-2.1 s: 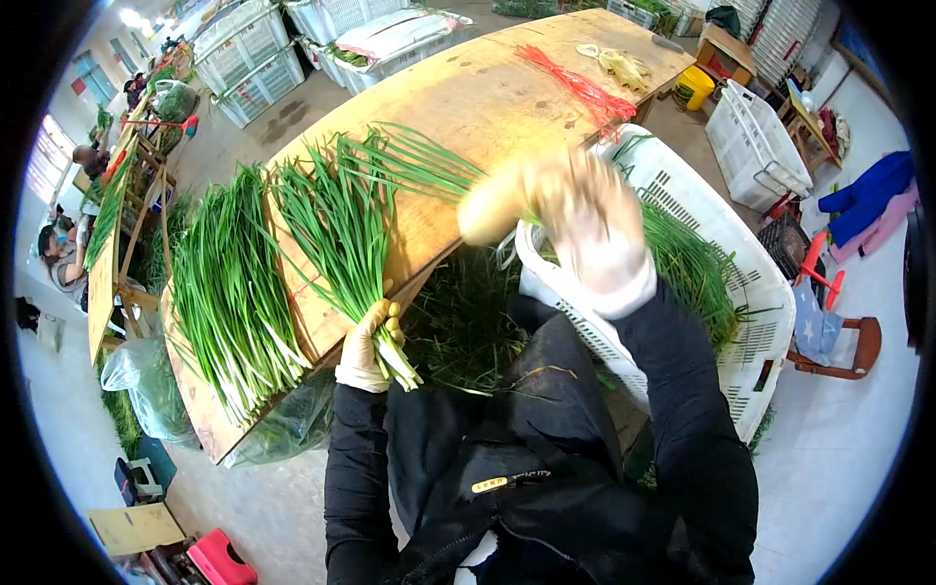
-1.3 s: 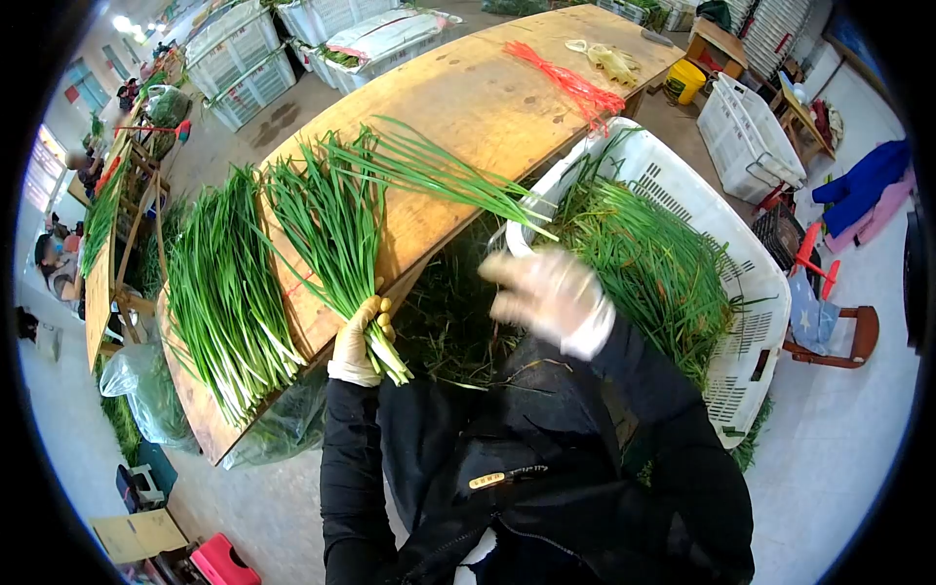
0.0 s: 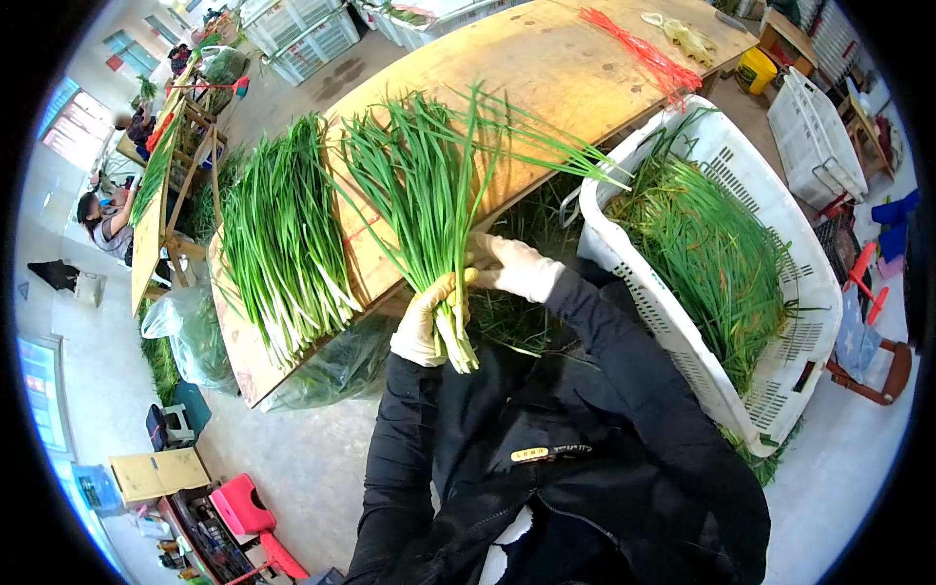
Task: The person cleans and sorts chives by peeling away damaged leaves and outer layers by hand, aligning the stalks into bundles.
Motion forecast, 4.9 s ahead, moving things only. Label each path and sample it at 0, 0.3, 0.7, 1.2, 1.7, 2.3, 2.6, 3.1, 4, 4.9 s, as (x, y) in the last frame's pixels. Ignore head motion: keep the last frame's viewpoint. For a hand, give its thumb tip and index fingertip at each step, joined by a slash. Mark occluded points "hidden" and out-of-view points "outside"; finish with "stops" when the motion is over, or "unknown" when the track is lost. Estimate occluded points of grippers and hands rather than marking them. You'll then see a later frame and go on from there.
bunch of green chives: (426, 216) (421, 218) (431, 211) (419, 211) (444, 217) (441, 223) (443, 223) (460, 230) (417, 205) (443, 201)
left hand: (447, 278)/(464, 266) (440, 292)/(453, 276) (477, 287)/(471, 277) (480, 283)/(471, 271) (487, 282)/(488, 270) (481, 294)/(478, 283) (483, 287)/(485, 277) (495, 286)/(501, 277) (464, 257)/(463, 241) (491, 256)/(493, 242)
right hand: (477, 273)/(474, 238) (566, 140)/(550, 149) (471, 273)/(488, 235) (483, 242)/(493, 232) (520, 296)/(522, 294) (561, 122)/(563, 134) (616, 283)/(606, 272) (507, 313)/(517, 320) (620, 195)/(633, 192) (502, 275)/(507, 278)

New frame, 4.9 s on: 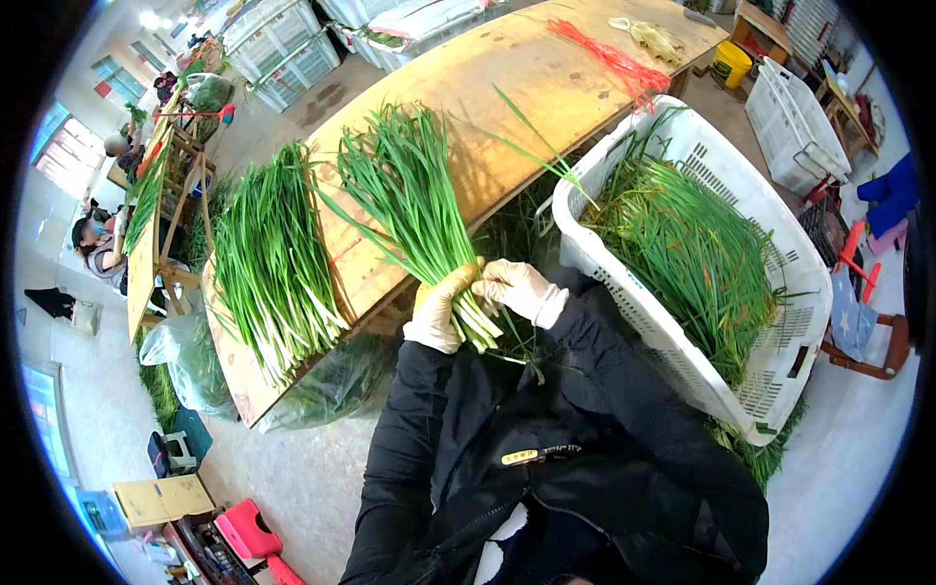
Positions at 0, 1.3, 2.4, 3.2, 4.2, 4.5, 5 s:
bunch of green chives: (417, 219) (359, 189) (464, 130) (272, 87) (448, 191) (442, 222) (544, 292)
single chive stalk: (548, 154) (497, 299) hidden hidden hidden hidden hidden
left hand: (465, 268)/(467, 255) (415, 258)/(413, 242) (517, 321)/(509, 289) (385, 112)/(367, 98) (428, 285)/(438, 280) (494, 295)/(514, 278) (467, 338)/(466, 336)
right hand: (477, 286)/(483, 289) (530, 341)/(539, 328) (426, 208)/(407, 179) (401, 205)/(402, 138) (483, 283)/(453, 298) (499, 331)/(490, 361) (499, 347)/(483, 315)

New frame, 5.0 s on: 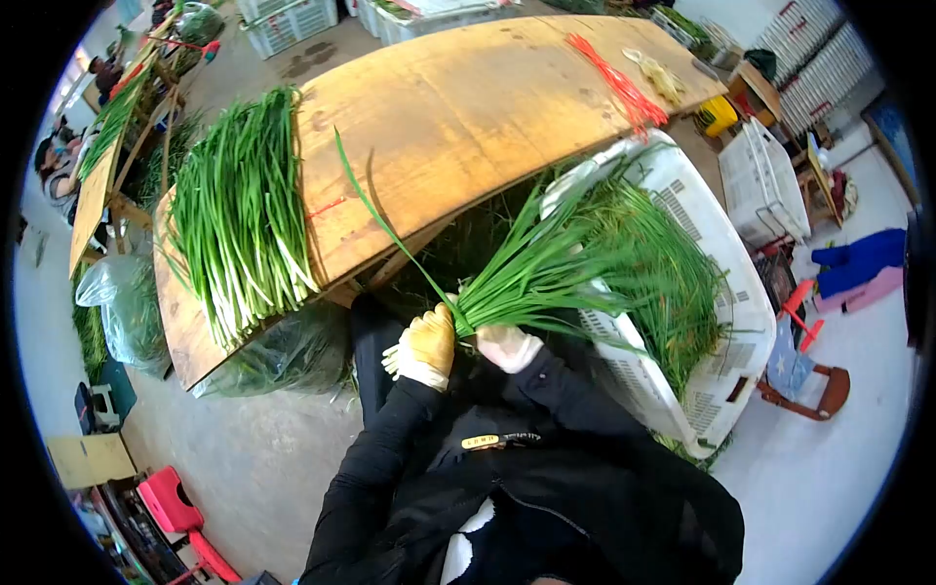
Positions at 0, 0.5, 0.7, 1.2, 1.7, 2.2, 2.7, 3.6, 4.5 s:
bunch of green chives: (526, 285) (531, 253) (534, 239) (565, 241) (591, 239) (607, 245) (567, 268) (581, 300) (624, 309)
long chive leaf: (383, 222) (387, 241) (384, 245) (408, 242) (300, 304) hidden hidden hidden hidden
left hand: (439, 319)/(438, 318) (453, 321)/(445, 304) (475, 349)/(456, 308) (418, 345)/(418, 331) (373, 322)/(399, 301) (454, 337)/(455, 291) (453, 325)/(452, 314) (485, 375)/(462, 345) (401, 356)/(405, 350)
right hand: (478, 332)/(461, 298) (491, 287)/(465, 261) (496, 264)/(482, 252) (542, 240)/(529, 230) (567, 231)/(560, 223) (596, 241)/(583, 223) (555, 251)/(542, 244) (587, 273)/(576, 262) (631, 294)/(625, 280)

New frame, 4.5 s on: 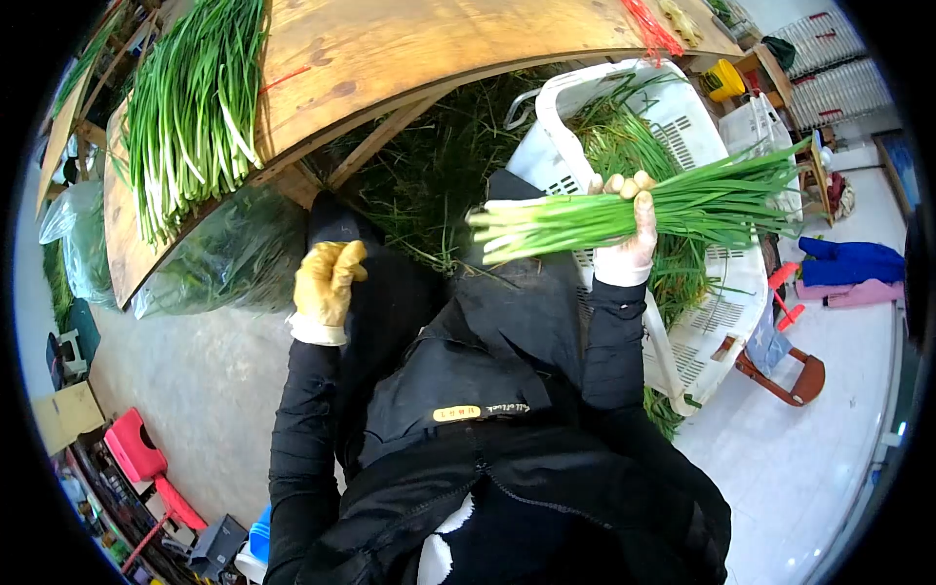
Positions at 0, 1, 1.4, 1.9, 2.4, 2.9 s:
bunch of green chives: (636, 214) (599, 173) (609, 115) (412, 103) (407, 126) (440, 136)
left hand: (352, 251)/(358, 244) (427, 260)/(386, 185) (499, 234)/(489, 174) (435, 237)/(474, 216) (415, 264)/(442, 244) (475, 298)/(496, 289)
right hand: (647, 197)/(640, 180) (566, 171)/(555, 162) (537, 120)/(540, 94) (511, 173)/(466, 185) (420, 186)/(411, 168) (481, 177)/(407, 170)

